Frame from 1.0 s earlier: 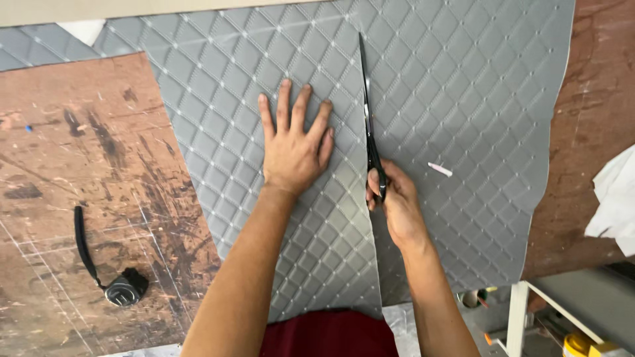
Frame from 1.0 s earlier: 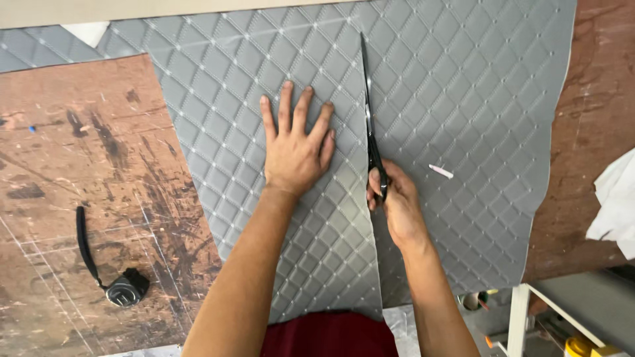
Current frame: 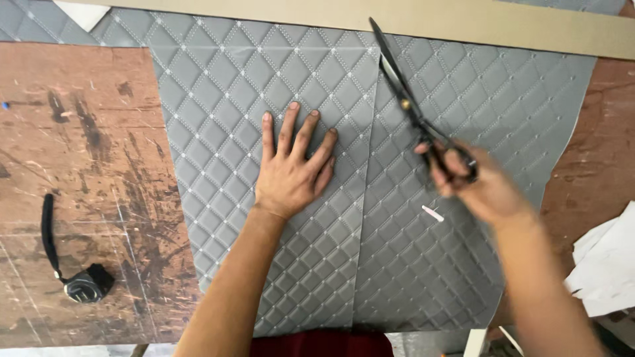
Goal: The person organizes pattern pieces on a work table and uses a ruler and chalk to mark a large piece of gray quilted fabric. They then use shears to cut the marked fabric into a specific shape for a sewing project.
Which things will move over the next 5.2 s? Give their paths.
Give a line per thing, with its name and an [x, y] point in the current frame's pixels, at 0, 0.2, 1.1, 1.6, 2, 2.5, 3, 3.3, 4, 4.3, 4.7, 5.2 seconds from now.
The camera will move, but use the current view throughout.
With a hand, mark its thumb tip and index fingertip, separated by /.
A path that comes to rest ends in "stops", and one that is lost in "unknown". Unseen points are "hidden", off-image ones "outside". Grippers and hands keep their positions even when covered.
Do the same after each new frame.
black tailor's shears: [415, 116] [445, 81] [432, 63] [418, 54] [404, 50] [376, 50] [348, 47] [322, 48] [278, 45] [274, 43] [348, 76] [486, 200]
rectangular gray quilted fabric panel: [273, 188] [273, 188] [273, 188] [273, 188] [273, 188] [273, 188] [273, 188] [273, 188] [273, 188] [273, 188] [263, 207] [270, 221]
left hand: [332, 161]/[334, 132] [332, 160]/[336, 131] [335, 164]/[339, 132] [338, 165]/[341, 134] [338, 165]/[339, 136] [337, 167]/[336, 138] [335, 168]/[333, 140] [333, 169]/[330, 141] [330, 171]/[325, 140] [327, 166]/[324, 136] [324, 180]/[320, 151] [295, 239]/[285, 210]
right hand: [454, 155]/[423, 156] [494, 102]/[466, 107] [497, 77]/[467, 67] [477, 70]/[450, 61] [463, 63]/[438, 47] [433, 64]/[406, 51] [390, 61]/[374, 51] [360, 68]/[349, 52] [306, 65]/[300, 52] [298, 64]/[296, 56] [380, 122]/[371, 101] [462, 237]/[483, 224]

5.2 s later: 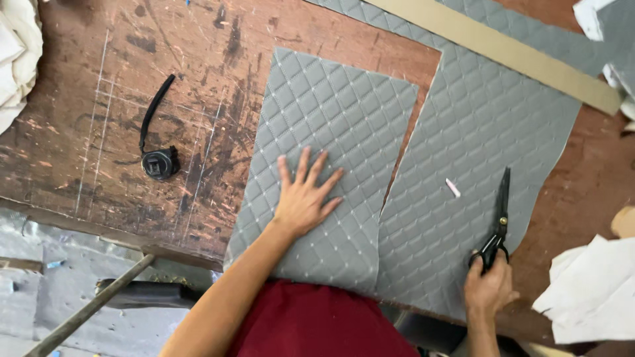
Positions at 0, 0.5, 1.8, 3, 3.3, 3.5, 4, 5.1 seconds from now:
black tailor's shears: [501, 226] [469, 237] stops
small white chalk stick: [452, 187] [452, 187] [417, 197] [264, 150] [263, 154] [269, 171] [279, 170] [251, 183]
rectangular gray quilted fabric panel: [322, 174] [308, 154] [282, 138] stops
left hand: [338, 197]/[340, 167] [310, 173]/[312, 138] [284, 130]/[291, 105] [265, 118]/[277, 98] [264, 121]/[277, 102] [265, 119]/[277, 99] [266, 119]/[277, 101] [282, 122]/[288, 97]
right hand: [477, 256]/[497, 247] [395, 230]/[412, 215] [420, 192]/[426, 190] [278, 156]/[281, 158] [280, 161]/[285, 166] [286, 169]/[291, 174] [294, 175]/[299, 177] [267, 188]/[272, 185]

